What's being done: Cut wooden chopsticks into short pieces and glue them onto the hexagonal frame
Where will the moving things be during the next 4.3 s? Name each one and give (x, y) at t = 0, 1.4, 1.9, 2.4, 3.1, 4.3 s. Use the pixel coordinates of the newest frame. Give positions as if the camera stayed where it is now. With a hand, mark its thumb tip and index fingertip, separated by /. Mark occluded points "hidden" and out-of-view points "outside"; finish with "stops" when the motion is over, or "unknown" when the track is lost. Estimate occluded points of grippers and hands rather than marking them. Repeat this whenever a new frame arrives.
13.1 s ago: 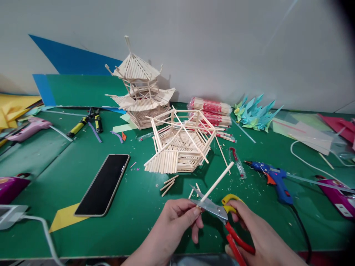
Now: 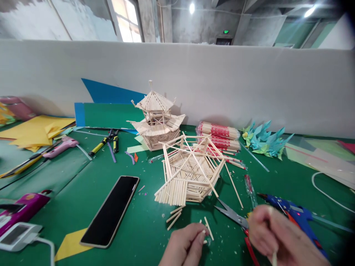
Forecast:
long wooden chopstick: (273, 236) (248, 242) (244, 240) (243, 236) (221, 219) (217, 220)
short chopstick piece: hidden hidden (187, 251) (193, 232) hidden (188, 221)
right hand: (265, 212)/(251, 223) (238, 213)/(239, 229) (232, 220)/(232, 213) (234, 213)/(233, 219) (221, 229)/(228, 244) (225, 226)/(221, 228)

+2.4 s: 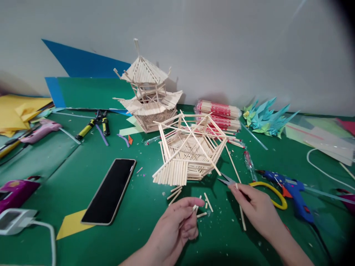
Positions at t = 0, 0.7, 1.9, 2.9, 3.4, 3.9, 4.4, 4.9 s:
long wooden chopstick: (241, 208) (222, 195) (215, 195) (210, 207) (165, 200) (167, 205) (187, 211) (188, 214)
short chopstick piece: (195, 210) hidden (188, 199) (187, 201) (183, 206) (190, 206) (199, 206) (201, 210)
left hand: (194, 208)/(203, 205) (206, 213)/(207, 208) (189, 206)/(190, 199) (209, 209)/(209, 222) (166, 205)/(170, 203) (171, 210)/(173, 216) (199, 213)/(199, 230) (201, 214)/(202, 229)
right hand: (232, 189)/(231, 194) (222, 204)/(228, 217) (223, 200)/(219, 202) (221, 195)/(215, 195) (189, 203)/(186, 205) (191, 203)/(185, 203) (198, 204)/(201, 203) (210, 200)/(207, 204)

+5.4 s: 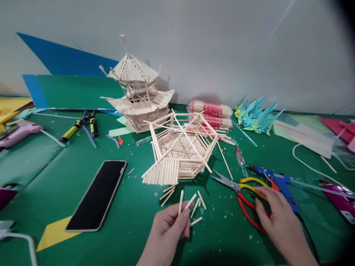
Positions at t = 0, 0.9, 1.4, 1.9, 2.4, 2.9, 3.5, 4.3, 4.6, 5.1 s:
scissors with red and yellow handles: (239, 188) (237, 225) (235, 232) (241, 214) (246, 201) stops
long wooden chopstick: (181, 205) (181, 212) (184, 219) (185, 219) (186, 214) (195, 211) (195, 216) (196, 217) (197, 213) (197, 204)
short chopstick piece: (190, 202) (194, 211) (197, 218) (200, 221) (198, 216) (203, 206) (199, 198) (201, 198) (202, 196) (202, 194)
left hand: (193, 207)/(197, 220) (193, 214)/(199, 229) (195, 221)/(198, 240) (195, 224)/(196, 246) (197, 219)/(201, 230) (206, 215)/(210, 227) (199, 206)/(202, 222) (197, 206)/(206, 218) (201, 207)/(207, 216) (202, 205)/(205, 214)
right hand: (256, 199)/(253, 189) (253, 259)/(236, 219) (251, 261)/(235, 224) unknown

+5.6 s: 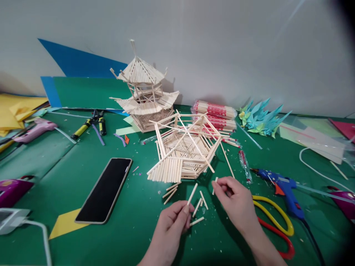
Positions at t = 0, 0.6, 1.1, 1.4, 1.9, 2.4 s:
scissors with red and yellow handles: (248, 202) (247, 202) (240, 209) (234, 215) (223, 225) (223, 228)
long wooden chopstick: (190, 199) (199, 200) (198, 196) (195, 197) (199, 200) (202, 204)
left hand: (195, 205)/(196, 214) (198, 207)/(201, 215) (196, 204)/(201, 217) (194, 204)/(199, 214) (197, 207)/(203, 217) (196, 213)/(203, 223)
right hand: (213, 184)/(215, 192) (265, 213)/(263, 207) unknown

